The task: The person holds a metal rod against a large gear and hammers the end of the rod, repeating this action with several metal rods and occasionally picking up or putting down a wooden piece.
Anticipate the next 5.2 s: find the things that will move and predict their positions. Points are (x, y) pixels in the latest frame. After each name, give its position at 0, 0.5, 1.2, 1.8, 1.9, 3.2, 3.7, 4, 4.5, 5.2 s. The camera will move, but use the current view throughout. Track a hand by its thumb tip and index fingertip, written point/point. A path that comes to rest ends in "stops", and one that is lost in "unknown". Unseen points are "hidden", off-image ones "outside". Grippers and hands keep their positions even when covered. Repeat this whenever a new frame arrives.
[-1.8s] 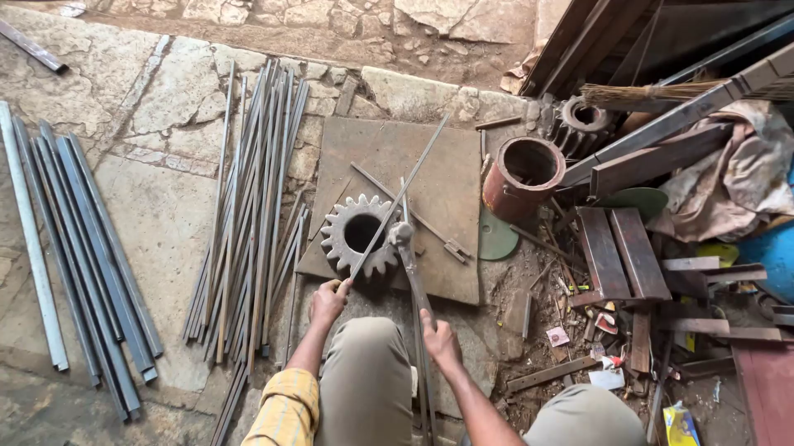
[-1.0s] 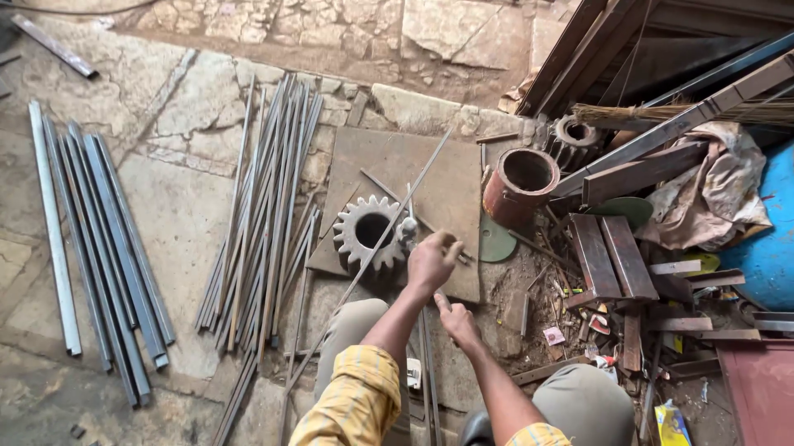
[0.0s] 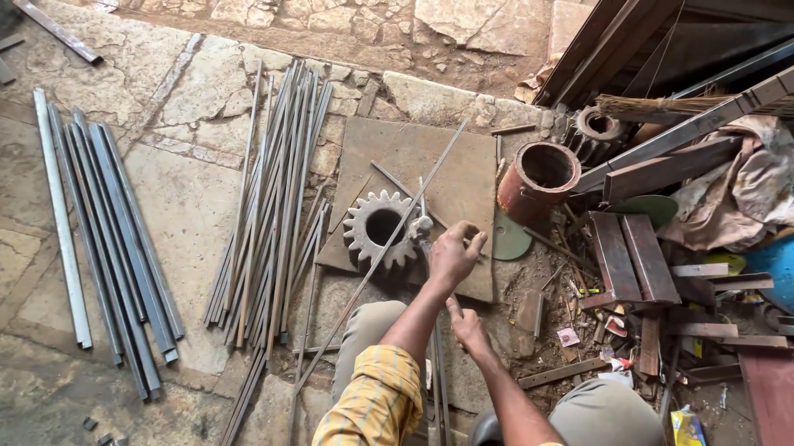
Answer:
metal-handled hammer: (442, 275) (442, 275) (446, 280) (446, 285) (443, 281) (441, 261) (433, 272) (433, 279) (430, 264) (424, 245)
thin square metal rod: (382, 254) (382, 254) (382, 254) (382, 254) (382, 254) (454, 240) (452, 221) (452, 233) (390, 245) (387, 264)
left hand: (484, 234)/(476, 231) (486, 232)/(476, 231) (487, 227)/(469, 220) (439, 212)/(463, 191) (418, 204)/(456, 180) (447, 281)/(472, 263) (461, 246)/(504, 274) (454, 249)/(495, 277) (371, 311)/(381, 322) (362, 353)/(364, 366)
right hand: (450, 299)/(455, 325) (451, 298)/(456, 325) (453, 301)/(459, 330) (452, 299)/(459, 329) (450, 298)/(458, 327) (458, 295)/(459, 315) (471, 301)/(466, 323) (473, 298)/(464, 320) (451, 298)/(451, 323) (445, 285)/(450, 309)

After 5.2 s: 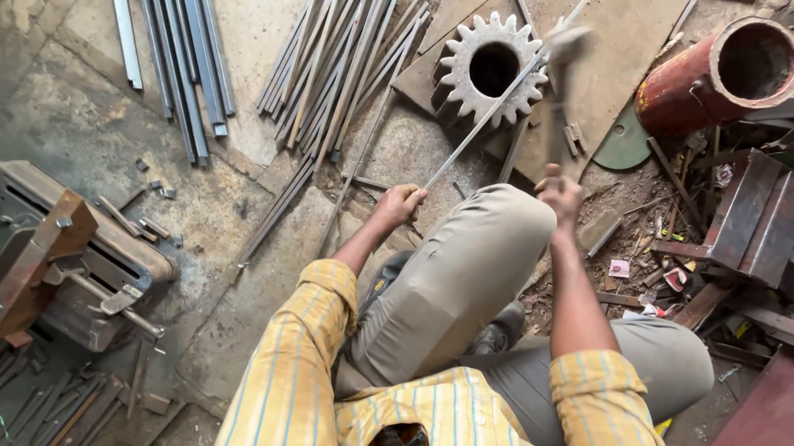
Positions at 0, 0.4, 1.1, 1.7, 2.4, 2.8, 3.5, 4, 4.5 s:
metal-handled hammer: (558, 105) (547, 137) (549, 133) (585, 101) (548, 144) (560, 133) (609, 96) (523, 126) (535, 139)
thin square metal rod: (493, 109) (503, 99) (538, 65) (517, 90) (557, 66) (555, 70) (464, 137) (445, 134) (550, 83)
left hand: (425, 192)/(420, 205) (448, 162)/(442, 176) (512, 103)/(504, 89) (403, 188)/(396, 193) (555, 95)/(531, 106) (560, 94)/(529, 107) (355, 261)/(351, 256) (342, 268)/(339, 264) (520, 158)/(533, 164)
right hand: (556, 166)/(541, 193) (550, 186)/(534, 217) (557, 179)/(536, 206) (574, 167)/(554, 191) (552, 175)/(536, 186) (562, 175)/(535, 180) (588, 168)/(559, 184) (525, 175)/(523, 201) (534, 183)/(514, 203)

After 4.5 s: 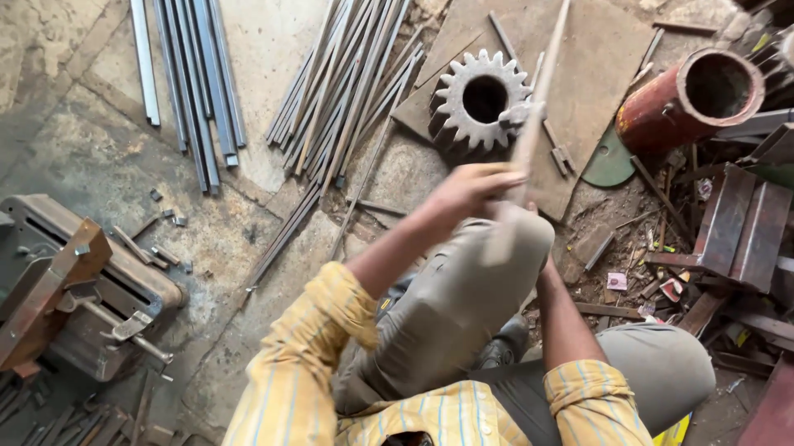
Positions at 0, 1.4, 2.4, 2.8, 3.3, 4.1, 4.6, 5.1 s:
metal-handled hammer: (525, 161) (514, 163) (545, 152) (511, 162) (525, 155) (526, 146) (517, 168) (516, 165)
thin square metal rod: (536, 111) (574, 111) (489, 123) (535, 65) (498, 95) (483, 125) (524, 118) (623, 94)
left hand: (516, 179)/(527, 184) (557, 169)/(594, 213) (429, 206)/(423, 218) (517, 110)/(505, 113) (465, 149)/(459, 153) (404, 228)/(398, 226) (488, 191)/(491, 208) (621, 122)/(657, 152)
right hand: (527, 202)/(510, 222) (525, 204)/(511, 230) (542, 203)/(528, 226) (525, 208)/(512, 232) (531, 203)/(518, 229) (527, 198)/(516, 216) (518, 221)/(512, 225) (534, 224)/(518, 218)

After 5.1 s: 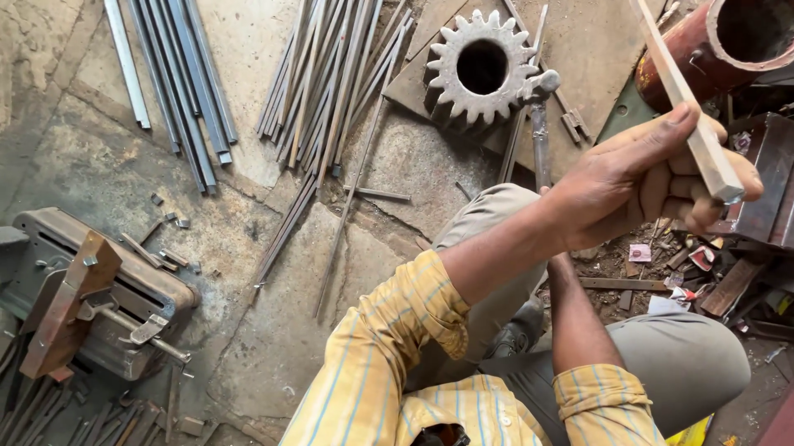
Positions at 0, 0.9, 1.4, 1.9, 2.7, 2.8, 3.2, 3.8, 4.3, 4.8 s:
metal-handled hammer: (541, 139) (547, 133) (584, 113) (547, 118) (533, 132) (532, 131) (545, 130) (583, 88) (538, 135) (542, 133)
thin square metal rod: (670, 74) (611, 86) (493, 93) (484, 101) (637, 98) (641, 96) (521, 80) (487, 101) (490, 106) (651, 126)
left hand: (666, 111)/(715, 146) (600, 133)/(648, 163) (408, 191)/(404, 191) (405, 215)/(398, 214) (633, 119)/(662, 151) (633, 112)/(666, 145) (501, 155)/(497, 173) (406, 221)/(397, 222) (436, 202)/(427, 207) (638, 148)/(681, 153)
right hand: (563, 204)/(545, 197) (561, 195)/(538, 212) (576, 187)/(555, 200) (544, 177)/(533, 204) (558, 196)/(536, 184) (554, 196)/(532, 182) (552, 181)/(528, 205) (563, 159)/(550, 172) (538, 186)/(526, 213) (549, 201)/(548, 192)

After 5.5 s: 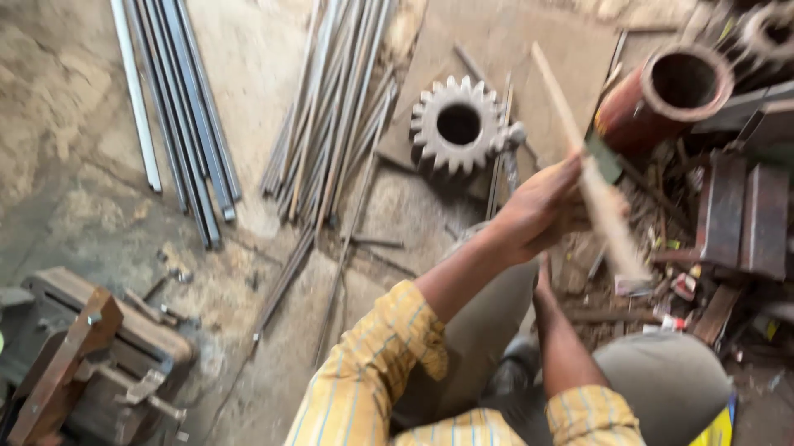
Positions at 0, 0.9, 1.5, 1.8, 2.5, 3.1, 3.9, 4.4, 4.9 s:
metal-handled hammer: (512, 176) (521, 185) (502, 179) (499, 191) (522, 222) (538, 251) (562, 260) (546, 263) (546, 263)
thin square metal rod: (576, 142) (441, 193) (418, 238) (417, 244) (418, 250) hidden hidden hidden hidden
thin square metal rod: (494, 192) (494, 192) (494, 192) (494, 192) (494, 192) (494, 192) (494, 192) (494, 192) (494, 257)
left hand: (569, 156)/(600, 178) (372, 282)/(371, 286) (350, 336)/(352, 345) (346, 346)/(347, 355) (354, 357)/(357, 367) (346, 183)/(313, 155) (549, 182)/(542, 165) (560, 177)/(552, 160) (560, 177)/(551, 160)
right hand: (535, 235)/(527, 243) (541, 233)/(527, 250) (529, 217)/(521, 237) (526, 215)/(517, 240) (531, 234)/(527, 258) (527, 263)/(527, 270) (518, 295)/(539, 287) (471, 294)/(491, 281) (478, 304)/(494, 290)

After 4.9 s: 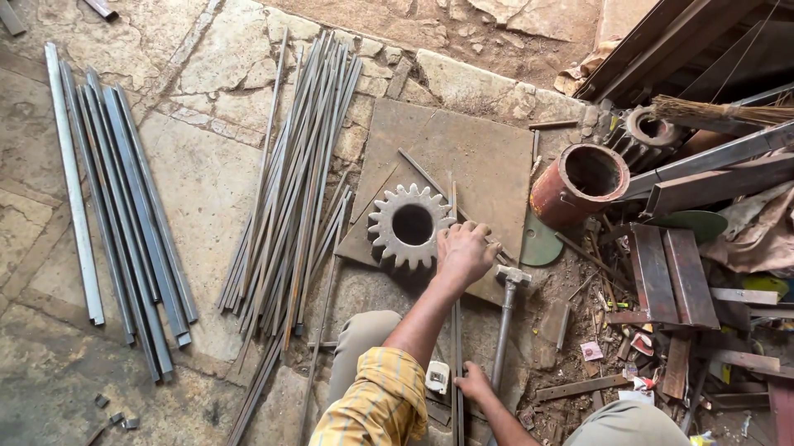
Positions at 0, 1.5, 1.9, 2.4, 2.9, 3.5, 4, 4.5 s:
metal-handled hammer: (505, 325) (505, 325) (505, 325) (505, 325) (498, 330) (487, 315) (508, 306) (534, 304)
thin square metal rod: (457, 328) (475, 219) (513, 241) (506, 232) (535, 213) (534, 205) (534, 235) (542, 257)
left hand: (498, 247)/(487, 232) (492, 230)/(475, 232) (500, 237)/(485, 250) (497, 223)/(497, 228) (510, 243)/(519, 208) (514, 234)/(520, 199) (505, 239)/(523, 209) (510, 266)/(540, 247)
right hand: (450, 375)/(463, 357) (491, 290)/(477, 298) (520, 258)/(493, 270) (510, 266)/(487, 274) (484, 328)/(498, 322) (467, 327)/(471, 325) (501, 330)/(496, 313) (529, 302)/(522, 295)

